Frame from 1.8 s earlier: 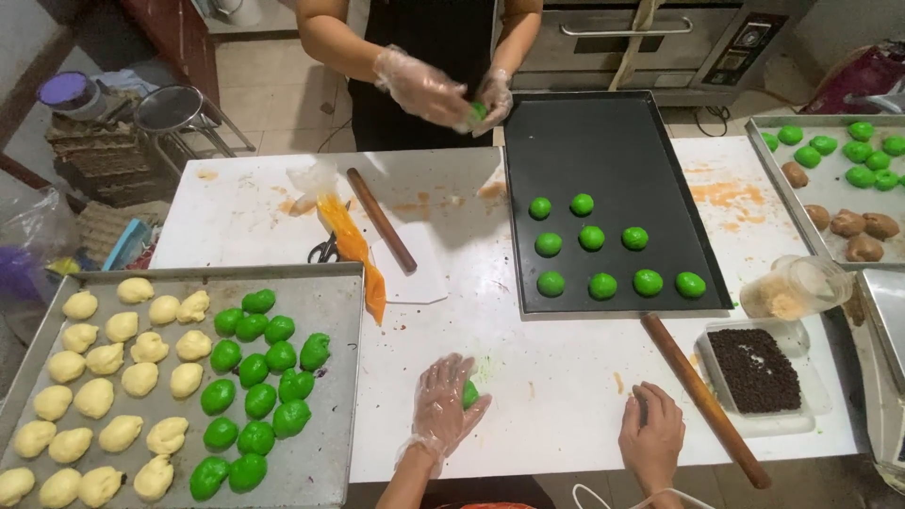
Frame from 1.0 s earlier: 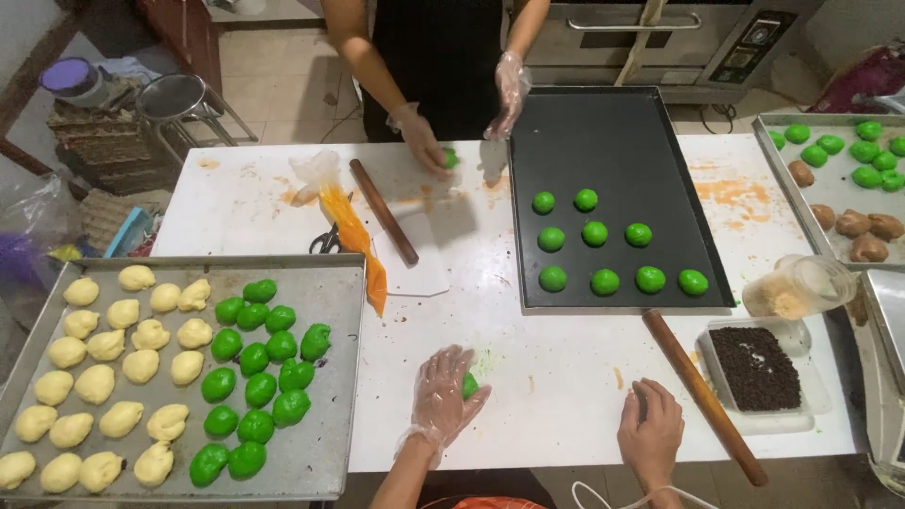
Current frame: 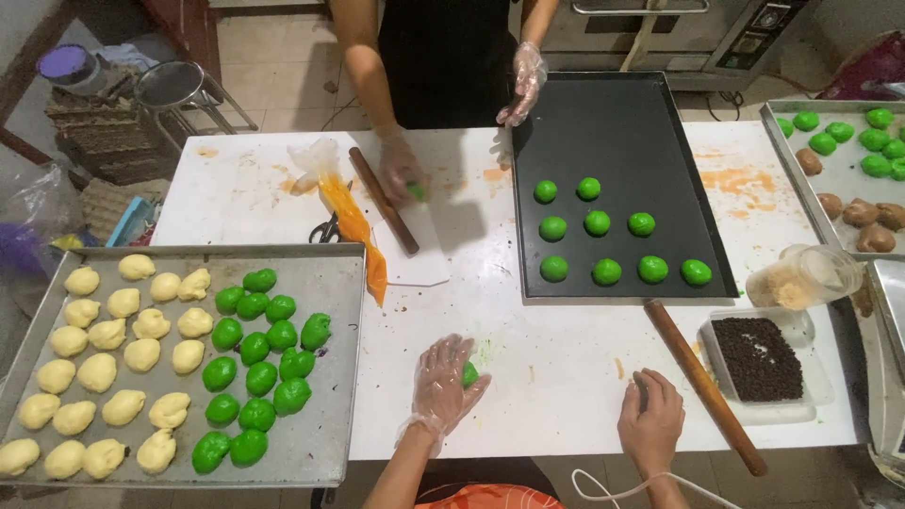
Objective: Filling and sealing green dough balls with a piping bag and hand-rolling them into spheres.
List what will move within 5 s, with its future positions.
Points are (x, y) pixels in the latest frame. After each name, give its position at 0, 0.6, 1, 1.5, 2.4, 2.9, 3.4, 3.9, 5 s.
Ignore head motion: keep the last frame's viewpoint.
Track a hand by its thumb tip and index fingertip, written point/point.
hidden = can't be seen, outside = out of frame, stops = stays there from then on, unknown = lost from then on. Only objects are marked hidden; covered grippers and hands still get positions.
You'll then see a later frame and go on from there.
left hand: (487, 375)/(469, 339) (487, 375)/(470, 339) (486, 374)/(470, 340) (485, 374)/(470, 340) (493, 372)/(479, 354) (485, 363)/(478, 358) (494, 385)/(484, 372) (497, 375)/(479, 346) (485, 320)/(471, 305)

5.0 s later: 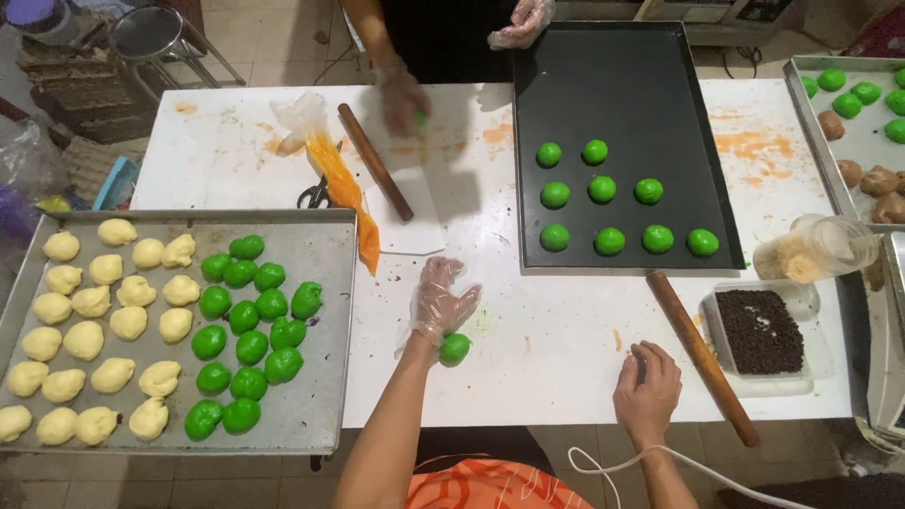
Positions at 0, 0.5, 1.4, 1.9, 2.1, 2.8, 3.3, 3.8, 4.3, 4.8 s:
left hand: (481, 288)/(468, 273) (480, 289)/(466, 271) (480, 288)/(464, 271) (478, 289)/(464, 272) (477, 289)/(461, 271) (472, 279)/(463, 269) (465, 288)/(453, 273) (460, 287)/(450, 275) (461, 290)/(453, 278) (453, 302)/(450, 294)

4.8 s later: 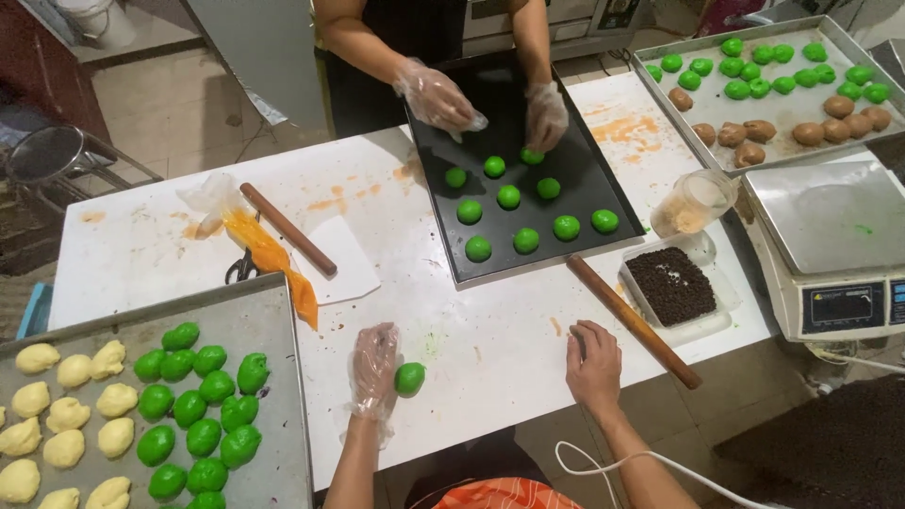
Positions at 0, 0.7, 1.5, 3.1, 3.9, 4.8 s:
green dough ball: (409, 378) (419, 378) (425, 398) (339, 329) (284, 333) (335, 328)
orange piping bag: (270, 254) (270, 254) (270, 254) (270, 254) (270, 254) (303, 252)
left hand: (396, 331)/(393, 325) (433, 374)/(420, 367) (436, 413)/(435, 389) (343, 345)/(359, 334) (313, 322)/(295, 323) (368, 326)/(356, 320)
right hand: (572, 337)/(571, 331) (572, 340)/(572, 329) (574, 340)/(573, 328) (357, 349)/(350, 334) (309, 315)/(303, 304) (307, 257)/(316, 276)

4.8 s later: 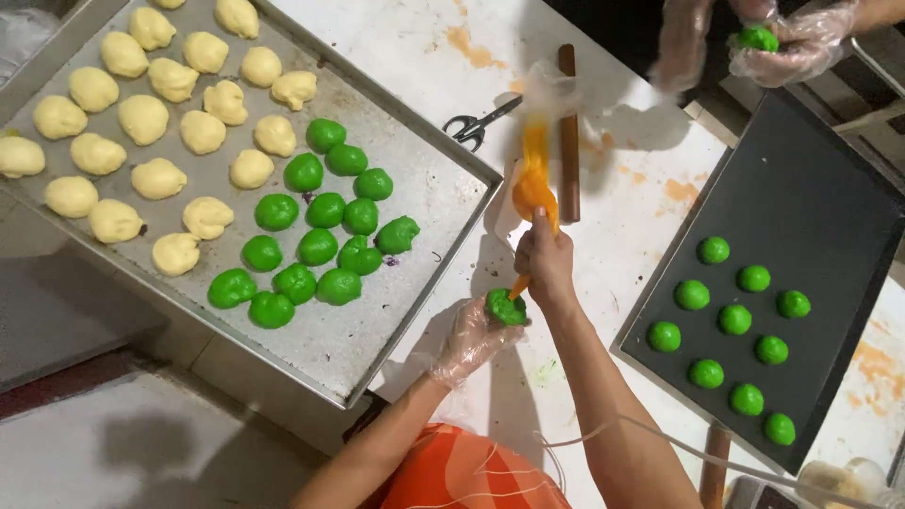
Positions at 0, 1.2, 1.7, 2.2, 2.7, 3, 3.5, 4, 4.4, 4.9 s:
green dough ball: (506, 307) (482, 300) (546, 343) (551, 346) (569, 369) (561, 362) (592, 418) (571, 419) (586, 404) (582, 403)
left hand: (531, 333)/(521, 311) (507, 327)/(493, 291) (553, 394)/(542, 311) (521, 330)/(520, 315) (555, 373)/(561, 340) (570, 353)/(570, 335) (602, 419)/(624, 402) (593, 437)/(598, 382) (592, 428)/(601, 395) (575, 378)/(588, 372)
right hand: (540, 208)/(528, 233) (526, 254)/(555, 240) (578, 346)/(560, 329) (592, 362)/(578, 347) (574, 373)/(580, 359) (589, 400)/(631, 372) (590, 402)/(601, 390) (577, 435)/(586, 416) (588, 410)/(592, 397) (588, 412)/(591, 389)

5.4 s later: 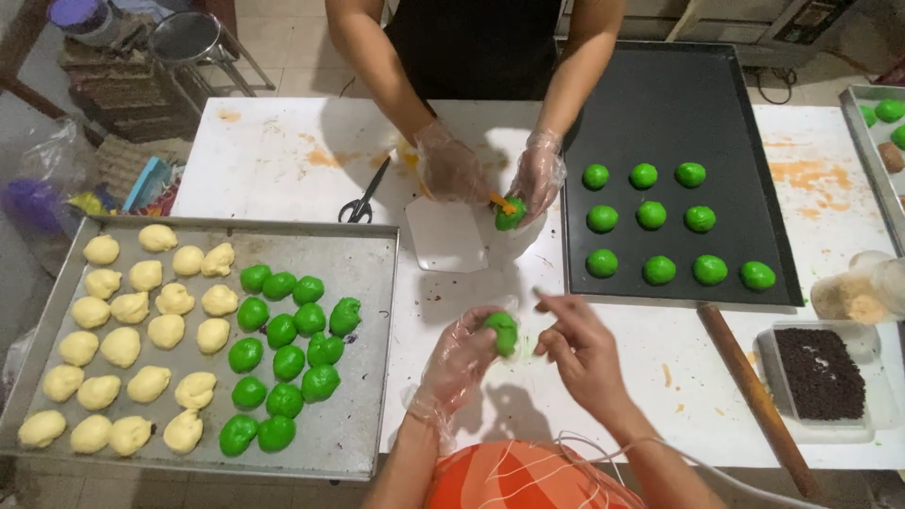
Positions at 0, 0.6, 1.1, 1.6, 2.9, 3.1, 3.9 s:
green dough ball: (499, 332) (509, 347) (513, 325) (549, 314) (742, 216) stops
left hand: (497, 335)/(503, 314) (497, 344)/(518, 323) (510, 331)/(510, 308) (493, 299)/(489, 279) (516, 344)/(505, 307) (516, 345)/(505, 309) (482, 328)/(476, 326)
right hand: (541, 332)/(531, 306) (520, 345)/(518, 338) (533, 327)/(527, 315) (565, 306)/(541, 304) (790, 230)/(790, 207) (777, 234)/(791, 205) (538, 354)/(533, 338)

